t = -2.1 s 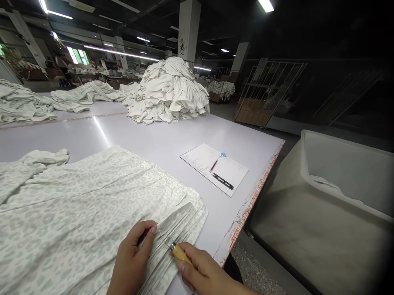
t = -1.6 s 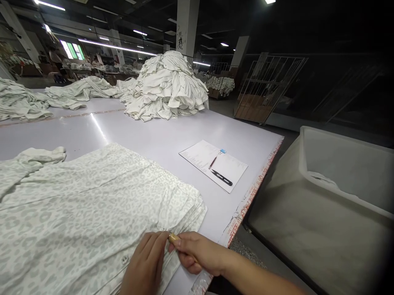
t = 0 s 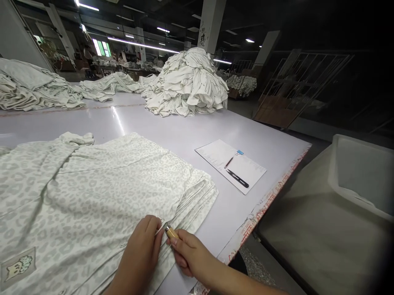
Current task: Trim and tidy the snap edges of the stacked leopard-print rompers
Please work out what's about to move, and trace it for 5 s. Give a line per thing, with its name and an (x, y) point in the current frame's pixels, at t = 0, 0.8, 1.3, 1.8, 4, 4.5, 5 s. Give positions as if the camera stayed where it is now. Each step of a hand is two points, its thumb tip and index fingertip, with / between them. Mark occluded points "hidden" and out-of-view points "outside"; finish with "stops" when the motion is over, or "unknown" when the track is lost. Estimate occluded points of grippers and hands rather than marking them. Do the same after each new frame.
wooden-handled hook tool: (172, 234) (171, 226) (132, 281) (146, 271) outside outside outside
leopard-print romper: (89, 201) (73, 204) (69, 205) (75, 202) (81, 210) stops
left hand: (162, 229)/(162, 237) (152, 228)/(143, 242) (119, 255)/(117, 250) (132, 289)/(130, 264) (81, 267)/outside outside outside
right hand: (174, 236)/(176, 246) (176, 224)/(171, 235) (132, 290)/outside (142, 277)/(148, 286) outside outside outside

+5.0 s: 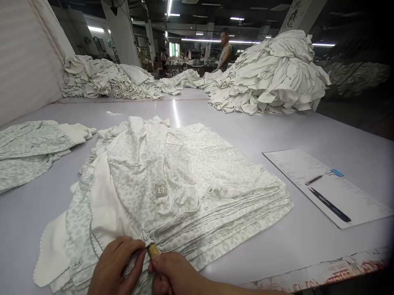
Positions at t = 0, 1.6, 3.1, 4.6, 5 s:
wooden-handled hook tool: (153, 252) (223, 137) hidden hidden hidden
leopard-print romper: (172, 172) (163, 148) (162, 153) stops
left hand: (143, 259)/(143, 247) (123, 142)/(121, 140) (75, 278)/(79, 260) unknown
right hand: (151, 250)/(152, 273) (223, 141)/(223, 134) unknown

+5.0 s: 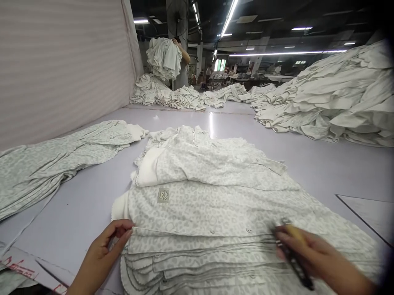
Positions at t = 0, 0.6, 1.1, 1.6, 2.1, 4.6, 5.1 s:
wooden-handled hook tool: hidden (150, 235) (145, 225) (142, 237) (144, 240) hidden hidden
black thread snips: hidden (147, 268) (150, 255) (149, 262) (145, 231) hidden hidden
left hand: (130, 233)/(129, 224) (129, 232)/(130, 230) (128, 233)/(129, 231) (128, 233)/(129, 231) (127, 233)/(129, 232) (132, 258)/(131, 241) (133, 244)/(136, 233)

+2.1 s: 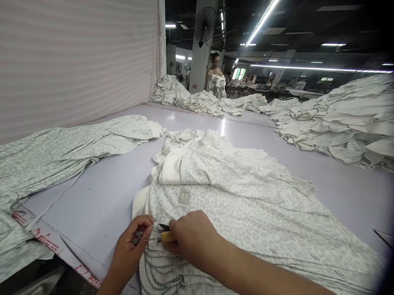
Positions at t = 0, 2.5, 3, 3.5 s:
wooden-handled hook tool: (167, 237) hidden hidden (168, 245)
left hand: (150, 226)/(150, 226) (151, 253)/(150, 235) (156, 239)/(158, 228) (156, 252)/(162, 244)

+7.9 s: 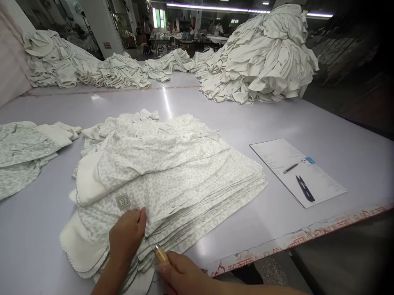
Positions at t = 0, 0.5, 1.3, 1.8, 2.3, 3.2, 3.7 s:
wooden-handled hook tool: (161, 256) (191, 225) (188, 228) (217, 211) (219, 216) (241, 202) (245, 209)
leopard-print romper: (165, 187) (163, 187) (159, 187) (160, 186) (163, 186) (166, 178) (170, 176)
left hand: (143, 208)/(138, 224) (175, 209)/(176, 207) (175, 196)/(168, 209) (200, 195)/(200, 193) (205, 205)/(203, 207) (226, 184)/(225, 185) (229, 199)/(230, 200)
right hand: (153, 259)/(159, 267) (190, 228)/(194, 237) (186, 232)/(190, 244) (218, 213)/(216, 223) (217, 210)/(217, 224) (241, 204)/(235, 210) (246, 203)/(241, 215)

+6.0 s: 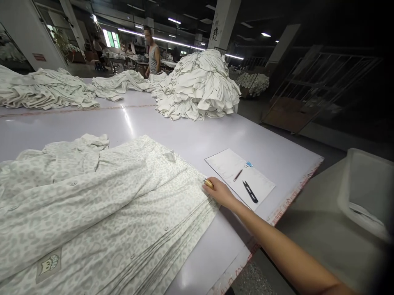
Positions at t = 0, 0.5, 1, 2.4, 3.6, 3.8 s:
wooden-handled hook tool: (209, 184) (208, 185) (242, 182) (205, 211) (209, 210) (239, 188)
black thread snips: (250, 192) (250, 192) hidden (197, 207) (200, 205) (233, 181)
right hand: (204, 185)/(206, 185) (207, 187)/(208, 188) (240, 184)/(240, 183) (207, 218)/(212, 218) (211, 214)/(215, 215) (235, 191)/(236, 194)

